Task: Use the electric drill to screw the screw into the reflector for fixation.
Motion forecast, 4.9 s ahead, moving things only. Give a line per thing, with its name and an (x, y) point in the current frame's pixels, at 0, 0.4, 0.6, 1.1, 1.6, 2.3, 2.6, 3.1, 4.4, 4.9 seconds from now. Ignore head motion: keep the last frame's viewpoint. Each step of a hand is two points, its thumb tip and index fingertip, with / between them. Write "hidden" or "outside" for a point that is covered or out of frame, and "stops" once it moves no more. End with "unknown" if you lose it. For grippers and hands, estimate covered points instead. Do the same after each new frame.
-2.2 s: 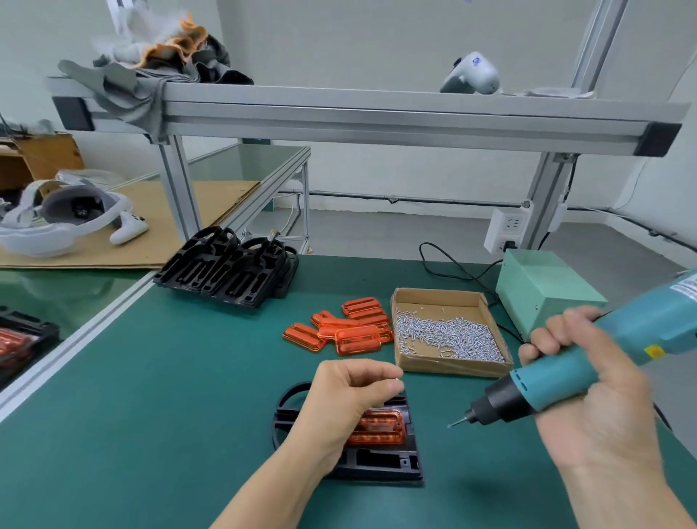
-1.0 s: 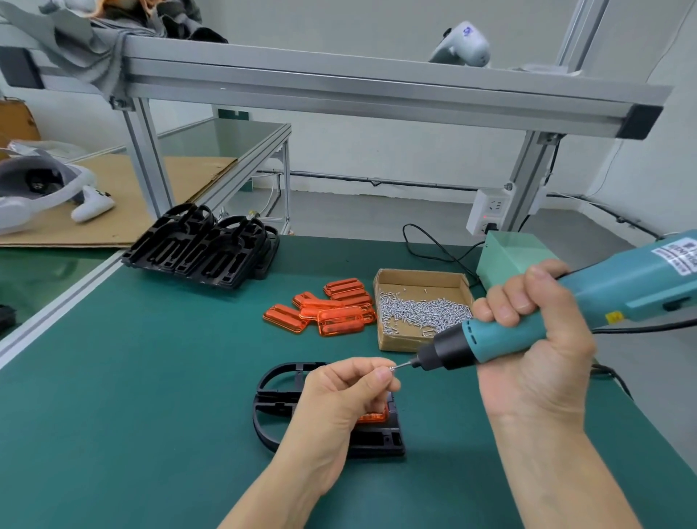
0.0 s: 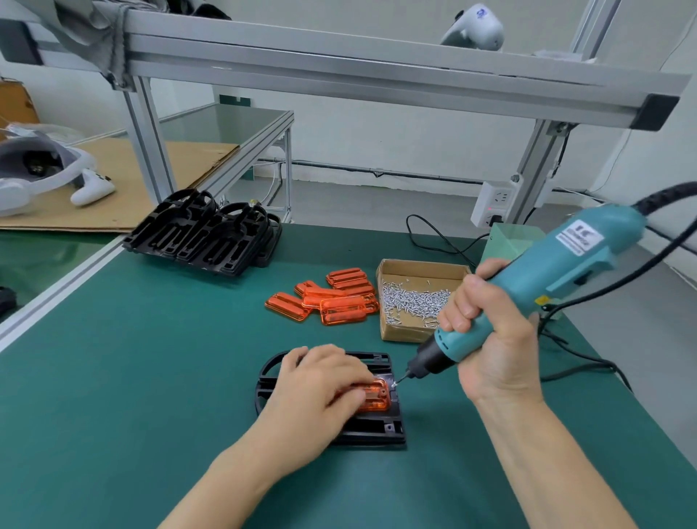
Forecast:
teal electric screwdriver: (517, 292) (469, 286) (460, 285) (436, 280) (437, 282) (435, 279) (498, 217) (568, 288) (563, 317) (557, 315)
left hand: (366, 384)/(382, 374) (385, 412)/(391, 392) (385, 413)/(391, 391) (386, 414)/(391, 391) (385, 412)/(390, 392) (385, 415)/(391, 394) (386, 416)/(389, 396) (396, 337)/(403, 335) (394, 306)/(397, 308) (398, 306)/(400, 315)
right hand: (459, 282)/(482, 276) (414, 288)/(433, 281) (407, 289)/(424, 283) (381, 294)/(395, 276) (386, 295)/(404, 293) (385, 296)/(396, 279) (429, 237)/(451, 216) (513, 269)/(541, 266) (508, 299)/(536, 297) (505, 299)/(530, 296)

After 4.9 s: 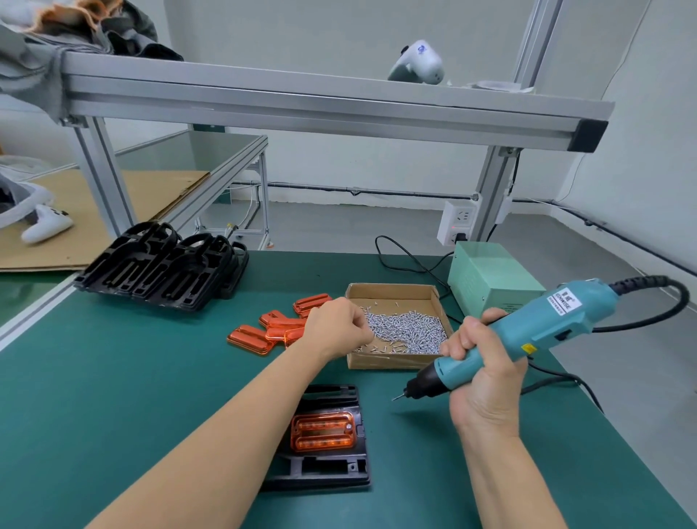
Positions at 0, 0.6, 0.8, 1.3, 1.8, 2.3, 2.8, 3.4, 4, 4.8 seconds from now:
teal electric screwdriver: (510, 338) (506, 340) (507, 339) (510, 340) (521, 320) (505, 320) (507, 323) (500, 321) (485, 322) (355, 312)
small silver screw: hidden hidden hidden (381, 316) (355, 349) (349, 378) (345, 380) (346, 383) (345, 388) (301, 428)
left hand: (364, 332)/(366, 342) (385, 344)/(383, 344) (385, 341)/(382, 342) (384, 319)/(378, 321) (346, 365)/(351, 349) (338, 401)/(337, 385) (332, 404)/(333, 388) (330, 408)/(333, 391) (329, 412)/(330, 392) (286, 428)/(277, 377)
right hand: (460, 323)/(483, 320) (456, 325)/(479, 324) (457, 325)/(478, 325) (461, 324)/(484, 321) (478, 296)/(501, 294) (464, 290)/(488, 285) (464, 291)/(487, 288) (447, 296)/(468, 291) (434, 305)/(453, 297) (298, 329)/(316, 314)

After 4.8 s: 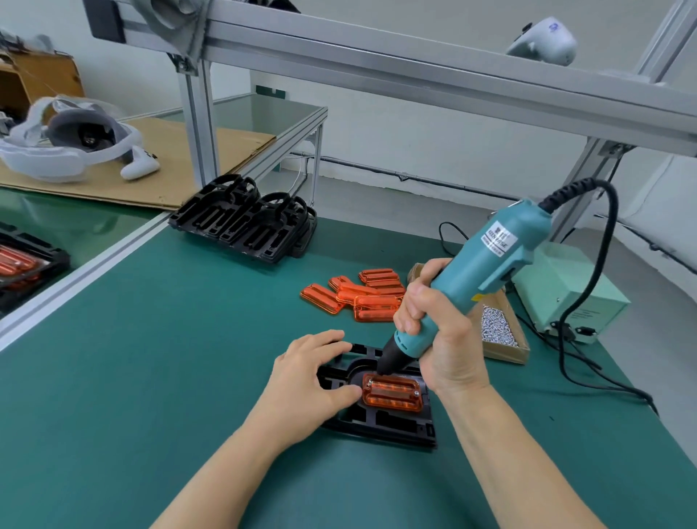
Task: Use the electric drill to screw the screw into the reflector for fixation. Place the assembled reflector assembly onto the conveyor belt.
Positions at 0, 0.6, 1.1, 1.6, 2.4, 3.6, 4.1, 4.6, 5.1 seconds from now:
teal electric screwdriver: (463, 284) (426, 278) (425, 281) (457, 290) (621, 372) (600, 434) (595, 421) stops
black plastic base: (368, 397) (368, 397) (368, 397) (368, 397) (361, 383) (361, 383) (363, 386) (354, 383) (348, 385)
orange reflector: (392, 393) (392, 393) (392, 393) (392, 393) (383, 380) (382, 379) (387, 384) (380, 383) (376, 386)
small silver screw: (416, 396) (416, 396) (416, 396) (416, 396) (406, 379) (407, 380) (412, 386) hidden hidden
left hand: (361, 381)/(354, 335) (359, 380)/(353, 332) (355, 376)/(352, 332) (351, 378)/(354, 335) (340, 364)/(334, 328) (341, 364)/(336, 330) (362, 376)/(340, 320) (353, 416)/(315, 325) (331, 417)/(305, 324)
right hand: (402, 290)/(421, 279) (377, 294)/(388, 274) (374, 301)/(388, 287) (403, 296)/(418, 277) (592, 316)/(594, 340) (546, 369)/(594, 400) (431, 349)/(433, 310) (380, 352)/(375, 322) (374, 352)/(372, 325)

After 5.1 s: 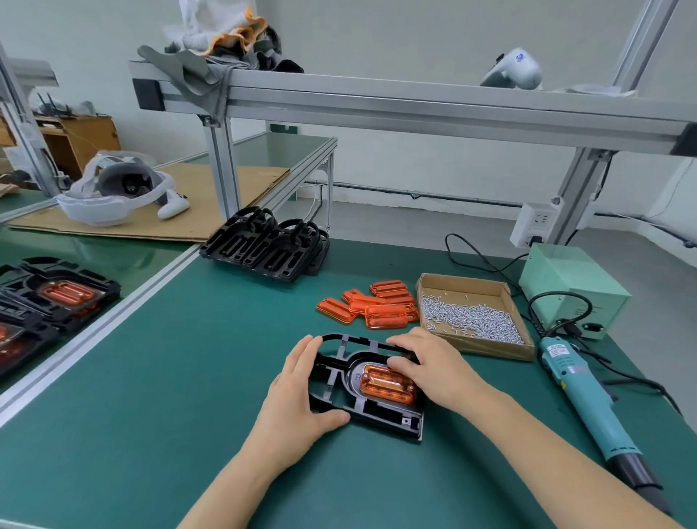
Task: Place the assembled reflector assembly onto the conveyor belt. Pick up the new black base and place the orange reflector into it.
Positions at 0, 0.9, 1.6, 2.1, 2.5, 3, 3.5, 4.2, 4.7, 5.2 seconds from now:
black plastic base: (363, 385) (273, 348) (71, 336) outside outside outside outside stops
orange reflector: (388, 385) (280, 360) (65, 348) outside outside outside outside stops
left hand: (347, 412)/(320, 331) (277, 349)/(215, 315) (25, 347)/outside outside outside outside outside (131, 333)/(100, 293) (253, 285)/(230, 267) (272, 270)/(245, 262)
right hand: (384, 353)/(382, 331) (300, 340)/(292, 329) (99, 331)/(95, 296) outside outside outside outside (189, 321)/(189, 290) (293, 272)/(312, 251) (292, 244)/(322, 245)

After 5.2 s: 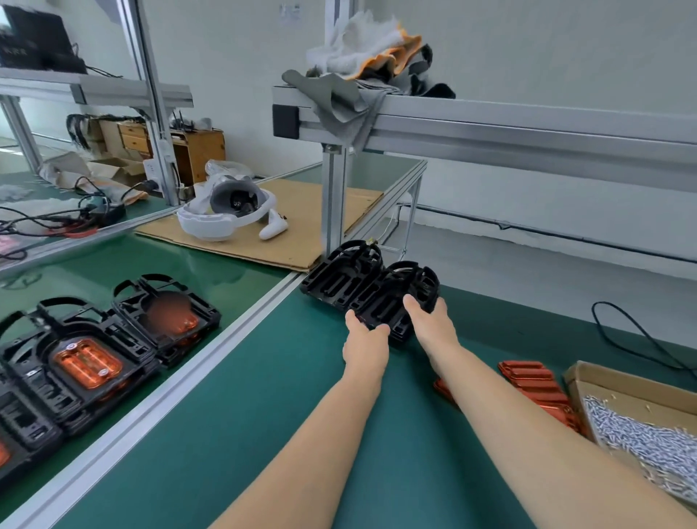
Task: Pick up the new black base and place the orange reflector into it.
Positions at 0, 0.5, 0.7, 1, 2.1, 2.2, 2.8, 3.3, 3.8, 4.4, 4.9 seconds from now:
black plastic base: (399, 297) (413, 299) (439, 312) (496, 376) (490, 484) (476, 467) (384, 421) (421, 416) outside outside outside
black plastic base: hidden (390, 297) (390, 297) (412, 296) (365, 354) (352, 350) stops
left hand: (382, 326)/(350, 308) (402, 334)/(402, 324) (376, 344)/(380, 315) (399, 334)/(407, 302) (403, 391)/(400, 356) (414, 401)/(417, 380) (374, 391)/(388, 388) (414, 386)/(393, 337) (529, 484)/(534, 449) (540, 445)/(531, 438) (545, 444)/(531, 434)
right hand: (407, 295)/(436, 297) (425, 318)/(435, 310) (456, 330)/(456, 320) (527, 399)/(522, 367) (537, 517)/(533, 474) (524, 505)/(520, 468) (402, 467)/(417, 451) (454, 470)/(462, 472) outside/(600, 510) (578, 516)/(549, 476) outside/(569, 472)

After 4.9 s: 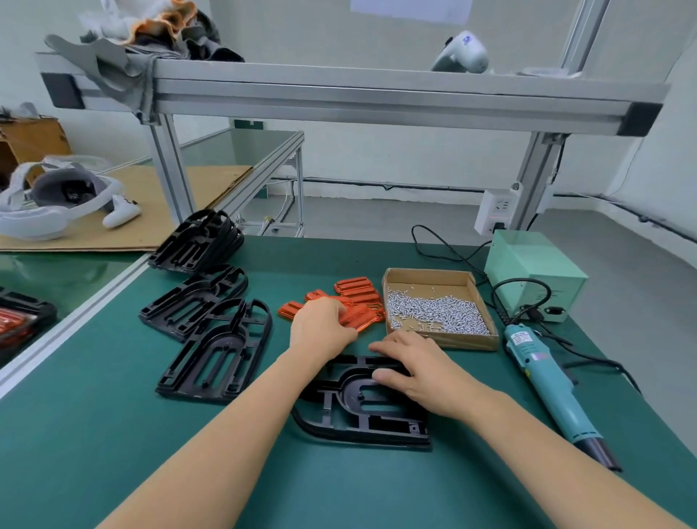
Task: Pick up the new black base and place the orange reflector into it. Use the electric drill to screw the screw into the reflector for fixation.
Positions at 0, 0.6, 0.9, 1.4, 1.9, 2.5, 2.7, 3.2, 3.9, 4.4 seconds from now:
teal electric screwdriver: (553, 389) (553, 389) (553, 389) (553, 389) (553, 389) (560, 404) (556, 400) (551, 391) (542, 344) (567, 332)
orange reflector: (357, 319) (368, 335) (384, 356) (390, 387) (385, 397) stops
left hand: (353, 328)/(343, 324) (356, 317)/(366, 338) (338, 333)/(344, 343) (361, 384)/(373, 356) (371, 388)/(380, 371) (385, 349)/(392, 341) (403, 312)/(413, 311) (420, 323)/(429, 325) (420, 316)/(420, 322) (422, 302)/(428, 310)
right hand: (370, 368)/(364, 339) (389, 320)/(378, 318) (402, 346)/(401, 352) (404, 368)/(401, 376) (400, 380)/(401, 384) (530, 365)/(549, 338) (528, 387)/(556, 362) (527, 389)/(536, 365) (500, 340)/(513, 324) (520, 321)/(545, 307)

